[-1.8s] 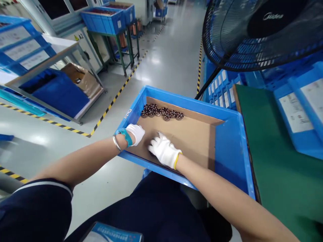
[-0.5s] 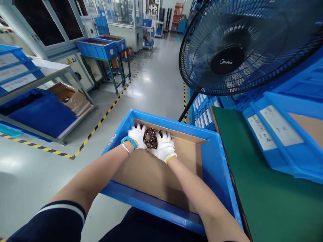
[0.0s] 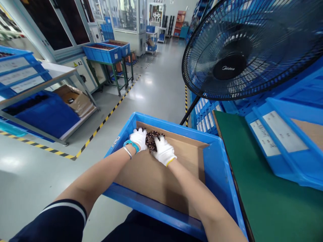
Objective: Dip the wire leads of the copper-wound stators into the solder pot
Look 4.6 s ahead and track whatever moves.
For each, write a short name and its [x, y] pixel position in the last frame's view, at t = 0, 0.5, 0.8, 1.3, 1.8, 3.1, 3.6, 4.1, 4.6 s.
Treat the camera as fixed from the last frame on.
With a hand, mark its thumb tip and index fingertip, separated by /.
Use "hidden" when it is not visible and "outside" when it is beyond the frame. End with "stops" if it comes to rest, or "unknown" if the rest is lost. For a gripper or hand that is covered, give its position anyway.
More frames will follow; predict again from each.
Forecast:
bunch of copper-wound stators: [151, 140] [149, 140] [150, 139] [149, 140] [153, 145] [275, 241] outside outside outside
copper-wound stator: hidden hidden hidden hidden hidden [172, 168] [172, 168] [167, 162] outside
left hand: [147, 148]/[146, 131] [146, 148]/[145, 131] [145, 148]/[145, 134] [145, 146]/[145, 134] [150, 157]/[150, 140] outside/[286, 236] outside [168, 171]/[170, 153] outside
right hand: [151, 151]/[154, 137] [149, 149]/[152, 133] [149, 149]/[154, 134] [149, 149]/[153, 134] [152, 155]/[154, 140] outside outside unknown

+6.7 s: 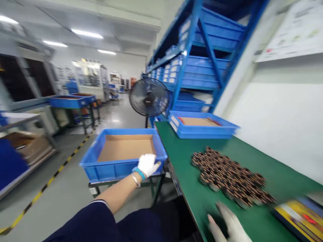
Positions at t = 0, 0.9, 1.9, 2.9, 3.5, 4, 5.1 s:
left hand: [159, 161]/[153, 160] outside/[259, 241] outside [290, 231]/[267, 237] outside/[267, 235] [281, 231]/[272, 238] outside
right hand: [215, 214]/[219, 202] outside outside outside outside outside outside

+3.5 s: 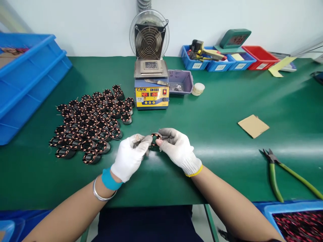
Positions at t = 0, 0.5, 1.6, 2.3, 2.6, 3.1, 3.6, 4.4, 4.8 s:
copper-wound stator: [155, 141] [164, 124] [152, 52] [151, 61] [148, 67] [155, 44] [155, 40] [150, 110] [162, 59]
left hand: [153, 137]/[146, 146] [147, 132]/[149, 136] [161, 144]/[160, 135] [160, 140]/[158, 130] [156, 135]/[152, 122] [156, 135]/[153, 122] [156, 135]/[151, 121] [151, 132]/[139, 114] [151, 134]/[138, 116]
right hand: [154, 141]/[158, 132] [163, 122]/[168, 117] [153, 59]/[152, 50] [149, 58]/[155, 59] [146, 65]/[153, 64] [154, 53]/[156, 44] [153, 53]/[156, 46] [147, 108]/[148, 104] [161, 61]/[164, 55]

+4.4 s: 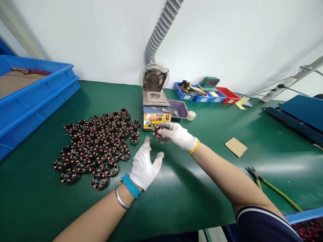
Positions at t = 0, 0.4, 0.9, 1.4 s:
copper-wound stator: [157, 132] [165, 92] stops
left hand: [159, 152]/[148, 135] [156, 154]/[144, 136] [162, 158]/[158, 141] [158, 156]/[153, 140]
right hand: [155, 130]/[155, 126] [164, 93]/[166, 89] [162, 95]/[164, 91] [162, 94]/[164, 91]

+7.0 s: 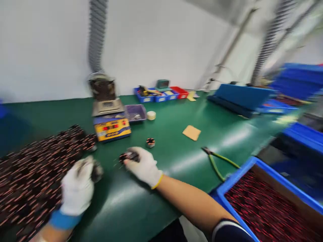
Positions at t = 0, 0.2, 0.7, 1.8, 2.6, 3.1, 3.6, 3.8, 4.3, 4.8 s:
copper-wound stator: [128, 158] [123, 158] [122, 159] [104, 96] [105, 112] [109, 94] [103, 92] [101, 117] [106, 160] [116, 103]
right hand: [122, 163]/[125, 153] [124, 159]/[127, 149] [123, 161]/[126, 150] [110, 101]/[106, 95] [107, 112]/[111, 106] [113, 99]/[113, 92] [108, 100]/[107, 91] [102, 119]/[106, 107] [101, 154]/[107, 154] [116, 103]/[119, 100]

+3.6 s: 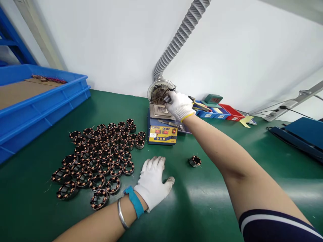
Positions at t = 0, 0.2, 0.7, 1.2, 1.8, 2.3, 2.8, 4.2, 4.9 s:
copper-wound stator: [167, 98] [163, 122] [163, 167] [175, 111] [168, 107] [170, 105] [189, 119] [210, 168] [210, 168]
left hand: [169, 176]/[165, 158] [166, 168]/[157, 149] [165, 168]/[158, 150] [169, 166]/[160, 152] [171, 170]/[162, 156] [171, 170]/[163, 157] [169, 167]/[162, 156] [162, 157]/[148, 142] [155, 171]/[152, 157]
right hand: [166, 106]/[167, 97] [162, 124]/[165, 112] [161, 159]/[161, 159] [173, 111]/[175, 108] [167, 108]/[169, 105] [169, 107]/[170, 104] [190, 118]/[187, 117] [143, 205]/[147, 206] [161, 173]/[161, 160]

